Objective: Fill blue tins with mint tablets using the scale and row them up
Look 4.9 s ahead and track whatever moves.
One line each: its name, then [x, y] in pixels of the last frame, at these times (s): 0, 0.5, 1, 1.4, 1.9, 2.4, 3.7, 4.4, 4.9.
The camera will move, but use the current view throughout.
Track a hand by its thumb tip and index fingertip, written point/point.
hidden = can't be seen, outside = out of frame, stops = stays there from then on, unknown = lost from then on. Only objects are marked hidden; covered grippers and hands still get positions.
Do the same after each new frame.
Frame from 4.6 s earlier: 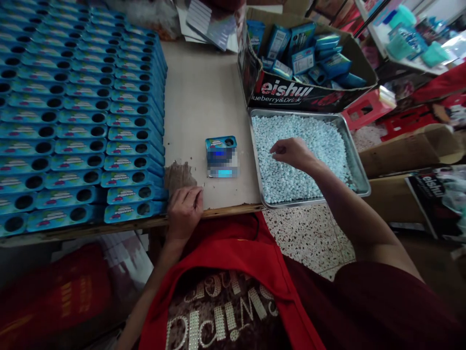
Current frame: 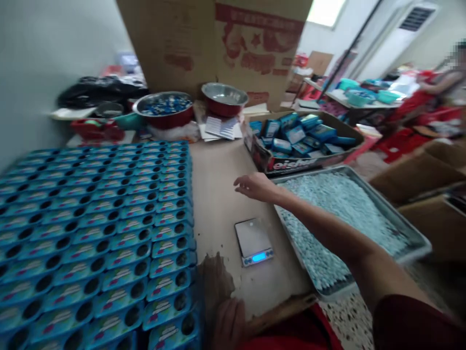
blue mint tin: hidden [281, 146] [284, 132] [298, 210] [308, 245] [280, 235] [318, 210] stops
right hand: [238, 187]/[235, 186] [289, 149]/[282, 140] [288, 149]/[284, 126] [306, 220]/[290, 192] [306, 245]/[297, 230] [313, 255]/[303, 235] [382, 173]/[350, 174] [383, 169]/[355, 176] [386, 183]/[351, 189]

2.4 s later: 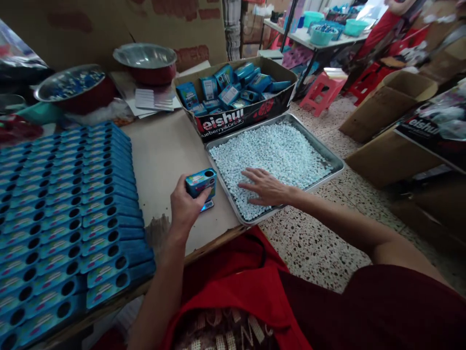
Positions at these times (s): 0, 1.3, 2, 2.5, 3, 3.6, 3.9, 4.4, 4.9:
blue mint tin: [201, 185] [241, 157] [242, 156] [242, 154] [240, 153] [236, 156] [234, 158] [235, 157] [242, 158]
handful of white mint tablets: hidden [263, 135] [263, 134] hidden hidden [259, 137] [257, 136] [248, 142] [256, 148]
left hand: [208, 188]/[196, 182] [243, 167]/[240, 152] [244, 163]/[242, 150] [244, 162]/[241, 150] [246, 161]/[241, 148] [241, 164]/[237, 151] [240, 165]/[237, 152] [239, 163]/[235, 152] [244, 164]/[237, 151]
right hand: [248, 196]/[239, 183] [274, 104]/[258, 114] [275, 100]/[258, 114] [274, 113]/[256, 128] [261, 157]/[265, 152] [267, 106]/[254, 123] [261, 106]/[250, 120] [260, 105]/[242, 115] [253, 141]/[253, 145]

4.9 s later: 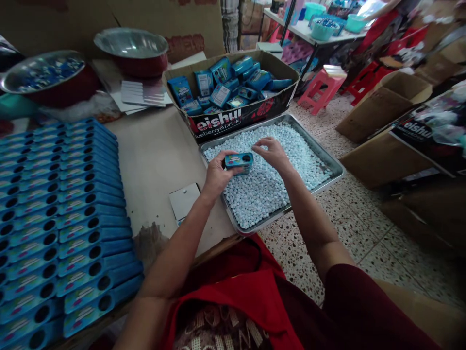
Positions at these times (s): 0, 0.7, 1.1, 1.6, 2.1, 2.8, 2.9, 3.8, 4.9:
blue mint tin: [238, 162] [223, 171] [233, 168] [227, 165] [188, 177] [159, 209] [167, 202] [174, 199] [174, 199]
handful of white mint tablets: [253, 154] [262, 160] [254, 148] [259, 148] hidden hidden hidden hidden hidden
left hand: [240, 170]/[233, 155] [232, 175]/[223, 162] [239, 176]/[233, 162] [235, 174]/[229, 159] [197, 182]/[182, 168] [169, 210]/[153, 200] [176, 205]/[161, 194] [177, 248]/[169, 243] [93, 121]/[83, 119]
right hand: [250, 144]/[250, 148] [249, 146]/[253, 155] [256, 123]/[252, 135] [260, 127]/[260, 135] [249, 145]/[252, 147] [184, 189]/[184, 191] [187, 183]/[186, 186] [234, 162]/[234, 163] [237, 160]/[237, 161]

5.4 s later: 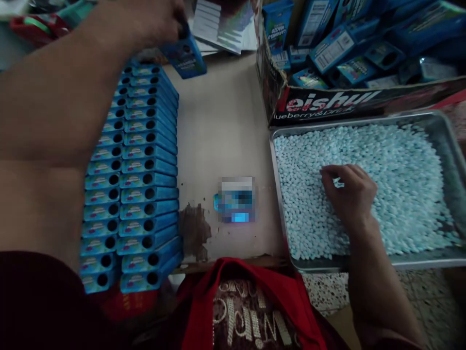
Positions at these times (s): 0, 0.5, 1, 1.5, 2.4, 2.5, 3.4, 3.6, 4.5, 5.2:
blue mint tin: [183, 54] [246, 142] stops
blue mint tin: [233, 202] [233, 202] [233, 202] [236, 198] [323, 186] [321, 184] [250, 190] [233, 197] [235, 216] [234, 199]
handful of white mint tablets: hidden hidden hidden hidden [398, 183] [392, 181] [373, 168] [359, 169] [341, 164] hidden
left hand: [181, 26]/[184, 17] [249, 131]/[259, 126] [210, 186]/[215, 170] [242, 210]/[239, 187] [324, 198]/[331, 177] [323, 197]/[331, 176] [263, 208]/[254, 177] [243, 213]/[234, 188] [215, 225]/[212, 190] [238, 212]/[230, 187]
right hand: [324, 171]/[321, 174] [324, 170]/[321, 170] [246, 199]/[248, 200] [291, 188]/[291, 171] outside/[402, 148] [456, 144]/[392, 142] [389, 147]/[388, 153] [361, 144]/[363, 149] [340, 148]/[346, 149] [302, 166]/[307, 170]

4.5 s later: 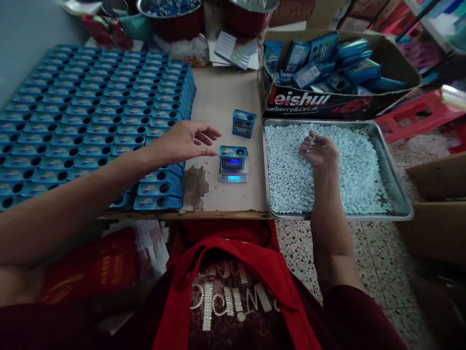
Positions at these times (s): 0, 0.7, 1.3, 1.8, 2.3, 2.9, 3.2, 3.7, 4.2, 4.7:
blue mint tin: [233, 157] [232, 156] [270, 138] [235, 150] [233, 158] stops
handful of white mint tablets: [309, 144] hidden hidden [279, 143] [262, 145] hidden hidden hidden hidden hidden
left hand: [220, 154]/[219, 139] [234, 165]/[230, 149] [265, 139]/[274, 136] [241, 157]/[231, 143] [195, 159]/[188, 135] [155, 167]/[150, 141] [162, 169]/[164, 147] [161, 180]/[165, 158] [180, 174]/[187, 158] [227, 163]/[234, 144]
right hand: [309, 133]/[312, 132] [282, 136]/[286, 142] [281, 133]/[277, 139] [277, 141]/[277, 136] [257, 135]/[256, 137] [242, 139]/[242, 143] [239, 149]/[242, 149] [242, 151]/[238, 151] [241, 136]/[240, 137] [266, 138]/[267, 138]

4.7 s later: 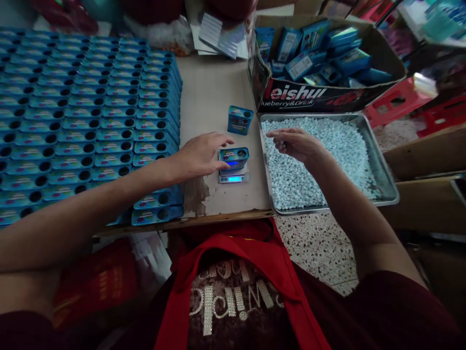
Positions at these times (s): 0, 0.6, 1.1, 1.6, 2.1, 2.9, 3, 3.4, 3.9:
blue mint tin: [240, 120] [240, 120] [240, 120] [240, 120] [240, 121] [237, 156] stops
blue mint tin: [233, 157] [238, 157] [179, 19] [172, 57] [161, 49] stops
left hand: [228, 166]/[233, 144] [238, 163]/[246, 155] [184, 10]/[177, 10] [197, 38]/[193, 49] [244, 128]/[245, 116] [206, 164]/[206, 145] [202, 165]/[204, 145] [204, 169]/[210, 139] [218, 164]/[222, 140]
right hand: [267, 137]/[267, 136] [265, 136]/[266, 142] [283, 137]/[280, 143] [283, 132]/[280, 139] [296, 134]/[297, 133] [259, 151]/[269, 154] [260, 151]/[272, 153] [256, 145]/[264, 138] [241, 143]/[248, 140]

